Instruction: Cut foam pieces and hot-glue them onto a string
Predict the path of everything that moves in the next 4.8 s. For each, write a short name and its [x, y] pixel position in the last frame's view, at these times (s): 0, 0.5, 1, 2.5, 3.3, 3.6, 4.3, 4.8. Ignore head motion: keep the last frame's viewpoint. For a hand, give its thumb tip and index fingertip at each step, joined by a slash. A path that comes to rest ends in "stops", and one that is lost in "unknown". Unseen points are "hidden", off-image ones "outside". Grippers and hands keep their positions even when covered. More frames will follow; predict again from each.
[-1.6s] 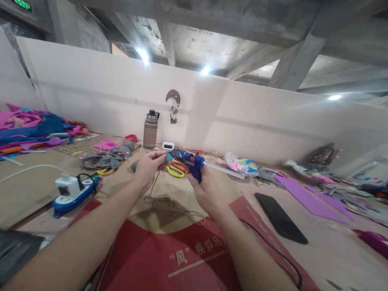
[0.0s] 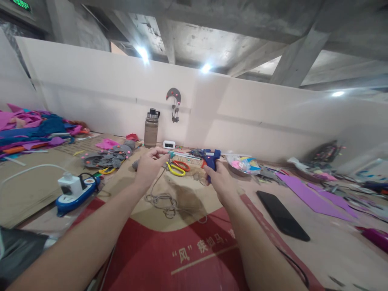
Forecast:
blue hot glue gun: [209, 158] [214, 168] [220, 182] stops
small teal foam piece: [172, 155] [180, 163] [183, 166] [183, 169] [183, 169] [184, 169] stops
gray string: [162, 203] [165, 199] [171, 199] [172, 200] stops
left hand: [170, 154]/[169, 154] [178, 164]/[179, 162] [183, 166]/[182, 162] [186, 163]/[184, 166] [186, 164]/[184, 166] stops
right hand: [205, 166]/[206, 165] [194, 165]/[197, 167] [187, 167]/[188, 167] [188, 167]/[187, 171] stops

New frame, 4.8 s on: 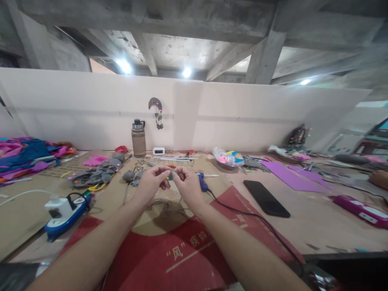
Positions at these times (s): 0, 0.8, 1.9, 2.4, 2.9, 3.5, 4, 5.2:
blue hot glue gun: [202, 180] [202, 180] [202, 180] [202, 180] [202, 180] [202, 180] [202, 180] [184, 157]
small teal foam piece: [171, 175] [170, 176] [169, 179] [171, 178] [170, 178] [166, 170] [159, 163] [154, 163]
left hand: [171, 171]/[171, 171] [170, 172]/[170, 174] [170, 172]/[170, 177] [170, 172]/[171, 177] [169, 173]/[169, 177] [165, 166]/[164, 169] [156, 161]/[156, 164] [151, 161]/[151, 165]
right hand: [174, 173]/[174, 176] [173, 174]/[174, 178] [172, 176]/[174, 180] [174, 175]/[176, 180] [172, 175]/[172, 179] [172, 174]/[172, 172] [167, 189]/[168, 196] [182, 169]/[182, 164]

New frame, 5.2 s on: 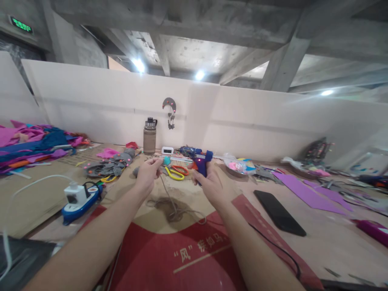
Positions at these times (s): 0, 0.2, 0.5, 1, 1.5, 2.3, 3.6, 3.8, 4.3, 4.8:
blue hot glue gun: [200, 158] [193, 161] [188, 164] [187, 165] [187, 165] [187, 165] [187, 165] [187, 165] [189, 165] [200, 160]
right hand: [195, 169]/[194, 164] [189, 173]/[188, 166] [188, 176]/[186, 168] [186, 176]/[185, 168] [187, 176]/[185, 170] [187, 176]/[186, 168] [186, 176]/[186, 169] [186, 176]/[185, 168] [187, 175]/[186, 168] [196, 169]/[196, 165]

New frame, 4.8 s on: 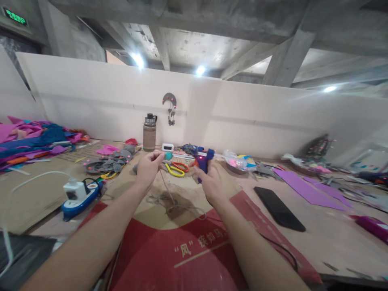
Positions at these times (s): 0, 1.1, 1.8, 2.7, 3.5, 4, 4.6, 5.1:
blue hot glue gun: [201, 157] [221, 178] stops
small teal foam piece: [169, 155] [179, 164] [183, 164] [183, 168] stops
left hand: [166, 154]/[166, 155] [175, 161]/[175, 162] [181, 162]/[180, 164] [182, 164]/[182, 167] [185, 166]/[183, 165] [182, 164]/[178, 165] [183, 167]/[181, 168] [183, 169]/[181, 169]
right hand: [196, 166]/[196, 162] [181, 166]/[185, 163] [185, 164]/[183, 167] [186, 165]/[190, 161] [187, 165]/[186, 165] [186, 167]/[189, 163] [187, 167]/[186, 167] [187, 168]/[185, 167]

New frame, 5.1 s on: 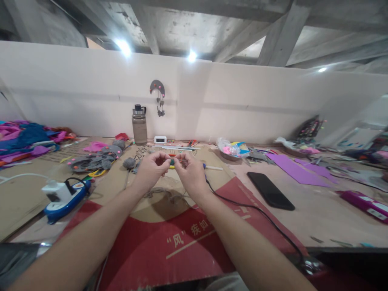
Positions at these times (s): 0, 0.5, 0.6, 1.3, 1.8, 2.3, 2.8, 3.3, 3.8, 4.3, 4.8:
small teal foam piece: [172, 162] [173, 163] [173, 162] [173, 159] [173, 163] [171, 163] [171, 164] [172, 164] [172, 165] [153, 148] [146, 144]
gray string: [166, 196] [166, 195] [166, 194] [165, 195] [165, 195] [164, 196] [164, 195] [164, 195] [164, 195] [153, 194] [157, 200]
left hand: [171, 161]/[170, 161] [170, 163]/[171, 161] [171, 164]/[170, 159] [166, 158]/[170, 154] [172, 160]/[174, 158] [172, 160]/[171, 163] [171, 160]/[170, 164] [172, 159]/[174, 163] [174, 163]/[172, 166] [153, 147]/[152, 148] [144, 143]/[143, 144]
right hand: [175, 159]/[175, 159] [178, 163]/[176, 160] [178, 163]/[176, 161] [178, 159]/[177, 159] [176, 160]/[176, 162] [175, 160]/[173, 161] [174, 161]/[173, 162] [177, 162]/[177, 164] [175, 162]/[174, 162] [160, 182]/[153, 182] [195, 159]/[196, 162]

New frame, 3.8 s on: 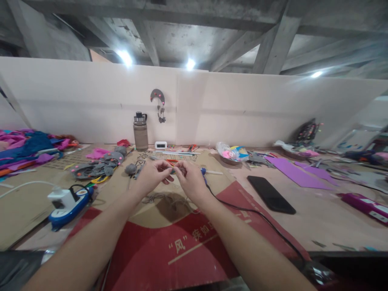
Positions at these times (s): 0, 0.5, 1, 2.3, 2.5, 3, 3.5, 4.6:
blue hot glue gun: [203, 172] [203, 172] [203, 172] [184, 153] [180, 155] [178, 158] stops
small teal foam piece: [173, 171] [155, 154] [148, 150] [155, 154] stops
gray string: [166, 200] [155, 199] [159, 205] stops
left hand: [175, 169]/[173, 171] [155, 153]/[153, 154] [146, 149]/[145, 151] [153, 152]/[155, 154] stops
right hand: [176, 168]/[175, 168] [161, 187]/[155, 187] [195, 164]/[197, 166] [180, 166]/[181, 158] [179, 167]/[179, 159] [178, 168]/[178, 160] stops

